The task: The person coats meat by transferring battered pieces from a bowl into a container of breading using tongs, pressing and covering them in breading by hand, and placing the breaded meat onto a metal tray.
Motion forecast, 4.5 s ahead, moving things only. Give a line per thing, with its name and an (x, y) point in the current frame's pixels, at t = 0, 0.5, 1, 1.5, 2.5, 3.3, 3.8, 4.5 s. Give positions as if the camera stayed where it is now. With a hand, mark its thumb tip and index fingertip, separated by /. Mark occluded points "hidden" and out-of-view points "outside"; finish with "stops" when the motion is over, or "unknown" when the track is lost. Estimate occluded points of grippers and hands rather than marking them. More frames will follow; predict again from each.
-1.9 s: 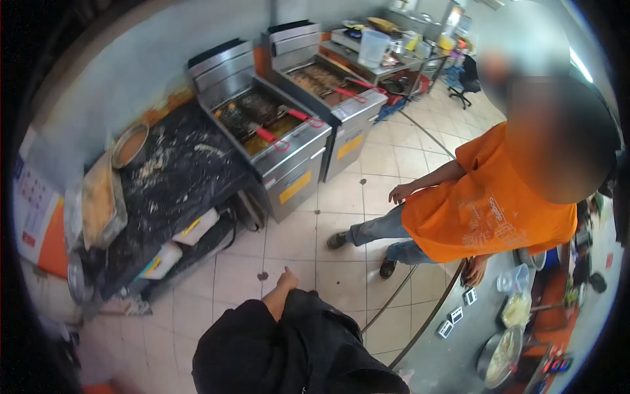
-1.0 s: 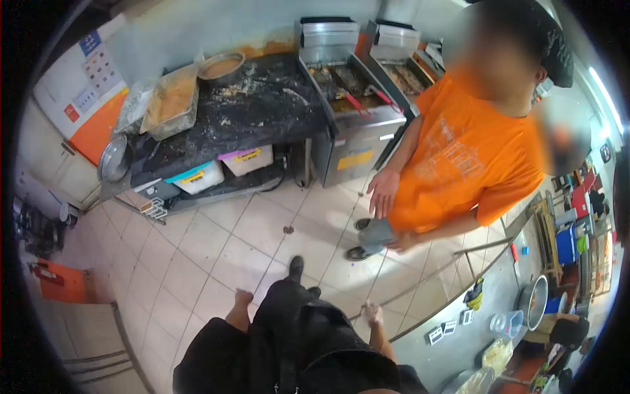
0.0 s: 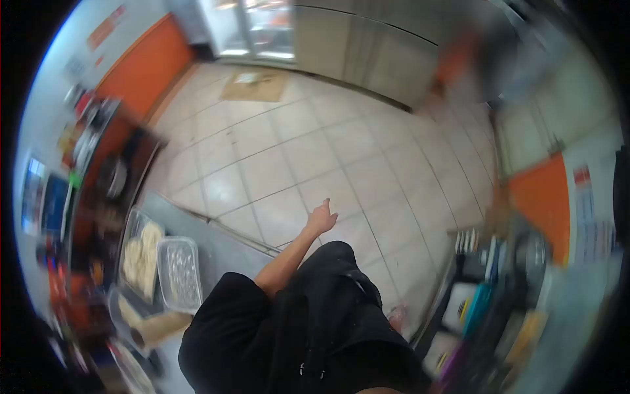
metal tongs with red handles: hidden (126, 350) (126, 350) (126, 350) (126, 350) (120, 356) (107, 350) (100, 342)
left hand: (334, 214)/(325, 199) (270, 199)/(260, 204) (178, 195)/(181, 202) (163, 220)/(170, 224) (143, 203)/(151, 206) (120, 284)/(126, 286) (124, 253)/(129, 248) (123, 253)/(129, 254)
right hand: (394, 300)/(388, 303) (388, 162)/(393, 172) (244, 92)/(245, 96) (208, 107)/(210, 107) (130, 247)/(133, 255) (109, 350)/(110, 352) (98, 349)/(100, 350) (92, 338)/(95, 340)

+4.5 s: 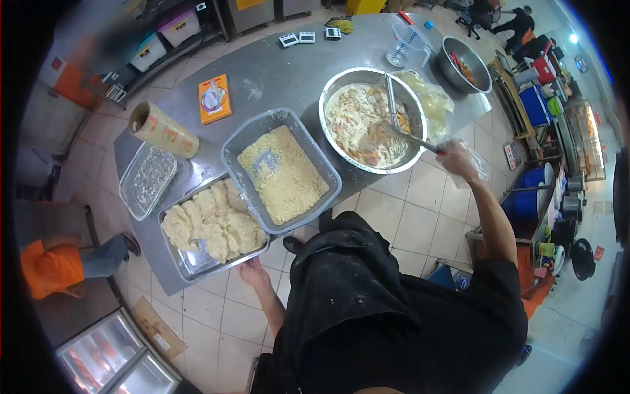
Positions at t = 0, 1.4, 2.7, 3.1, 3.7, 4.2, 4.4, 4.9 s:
metal tongs with red handles: (414, 140) (378, 148) stops
gray plastic breading container: (281, 170) (282, 171) (286, 170) (287, 171) (288, 172) (292, 173) (294, 174) (290, 169)
coated meat cutlet: (380, 133) (280, 186) (280, 186) (255, 163) (273, 178) (277, 181) (274, 184) (280, 181)
left hand: (237, 261)/(234, 253) (263, 231)/(260, 221) (263, 231)/(258, 221) (265, 232)/(261, 222) (264, 232)/(260, 222) (264, 230)/(260, 220) (266, 233)/(263, 225) (264, 229)/(260, 220)
right hand: (442, 155)/(440, 151) (253, 169)/(258, 162) (281, 175)/(271, 186) (248, 168)/(249, 158) (261, 176)/(264, 171) (264, 177)/(266, 165) (262, 182)/(262, 170) (282, 182)/(282, 178)

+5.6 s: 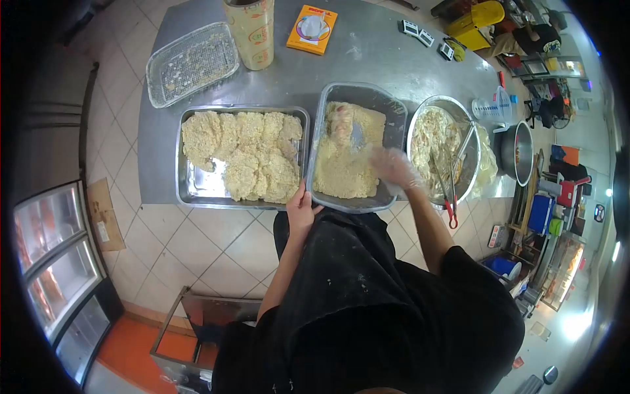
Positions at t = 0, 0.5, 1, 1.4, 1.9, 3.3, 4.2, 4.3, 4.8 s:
coated meat cutlet: (341, 122) (341, 122) (339, 157) (356, 122) (356, 121) (350, 137) (358, 144) (356, 148) (363, 143)
right hand: (368, 164)/(369, 155) (352, 138)/(342, 139) (340, 160)/(344, 152) (369, 126)/(377, 118) (346, 140)/(330, 144) (338, 125)/(342, 120) (347, 129)/(353, 116) (350, 129)/(357, 116) (368, 152)/(375, 141)

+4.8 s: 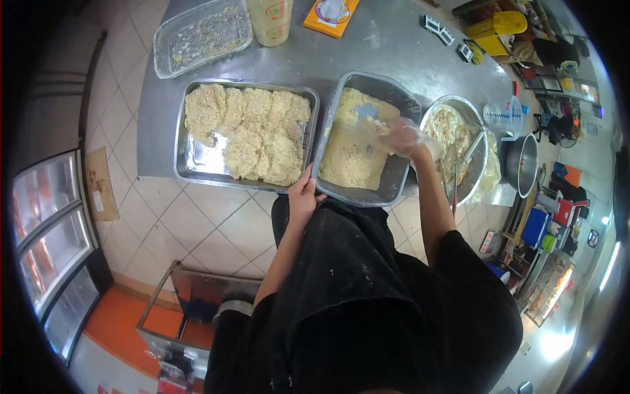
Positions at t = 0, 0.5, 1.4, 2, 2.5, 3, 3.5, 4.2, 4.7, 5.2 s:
coated meat cutlet: (372, 132) (357, 117) (359, 119) (354, 130) (347, 147) (350, 151) (360, 137) (385, 113) (239, 136) (211, 107)
left hand: (313, 179)/(313, 165) (313, 179)/(313, 164) (314, 179)/(313, 165) (313, 179)/(313, 166) (313, 180)/(313, 166) (314, 181)/(312, 166) (310, 171)/(310, 160) (299, 173)/(304, 166) (249, 246)/(252, 243) (298, 278)/(301, 274)
right hand: (377, 142)/(385, 132) (353, 152)/(340, 155) (351, 104)/(352, 114) (344, 116)/(351, 110) (338, 129)/(343, 115) (335, 148)/(340, 129) (357, 137)/(355, 132) (397, 113)/(401, 96) (241, 144)/(246, 122) (222, 137)/(219, 117)

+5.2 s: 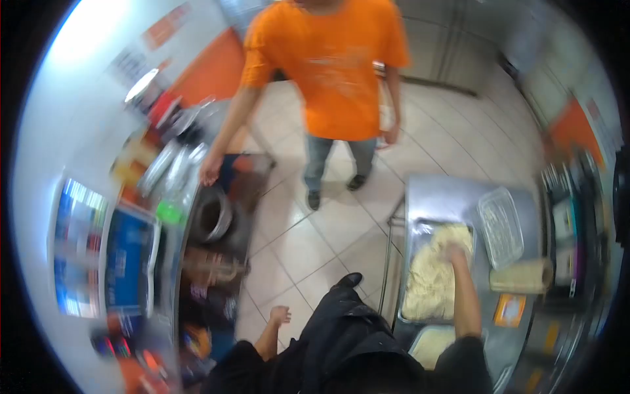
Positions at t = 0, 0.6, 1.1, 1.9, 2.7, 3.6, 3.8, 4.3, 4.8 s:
coated meat cutlet: hidden hidden hidden hidden hidden hidden hidden outside (429, 368)
left hand: (288, 307)/(290, 309) (301, 355)/(302, 358) (274, 341)/(276, 333) (371, 289)/(373, 285) (410, 342)/(411, 340) (397, 344)/(400, 343) stops
right hand: (437, 253)/(447, 248) (431, 269)/(439, 259) (439, 270)/(446, 264) (464, 387)/(468, 386) outside outside outside outside outside

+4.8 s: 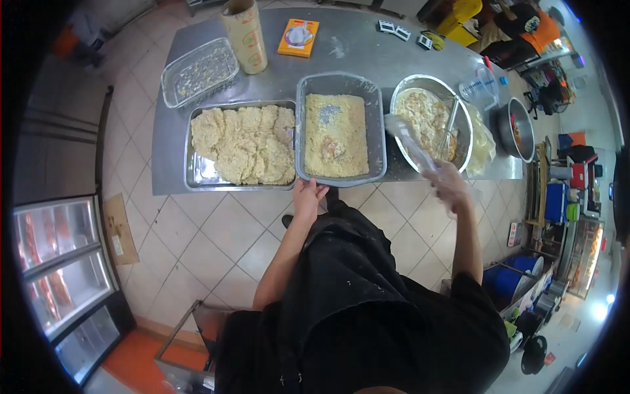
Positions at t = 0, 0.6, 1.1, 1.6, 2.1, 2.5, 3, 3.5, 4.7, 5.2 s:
metal tongs with red handles: (417, 152) (434, 146) stops
coated meat cutlet: (332, 150) (332, 150) (332, 150) (338, 146) (331, 129) (331, 126) (336, 157) (328, 117) (332, 138) (328, 134)
left hand: (313, 178)/(313, 174) (308, 186)/(306, 178) (308, 187)/(307, 180) (308, 186)/(306, 180) (308, 186)/(307, 180) (308, 186)/(307, 180) (308, 185)/(307, 178) (308, 186)/(307, 178) (308, 187)/(306, 182) (307, 192)/(301, 184)
right hand: (425, 172)/(428, 167) (317, 109)/(321, 107) (339, 136)/(345, 134) (338, 147)/(333, 141) (328, 159)/(327, 166) (320, 124)/(328, 123) (329, 150)/(335, 145) (344, 127)/(349, 117) (317, 129)/(321, 134) (315, 125)/(319, 122)

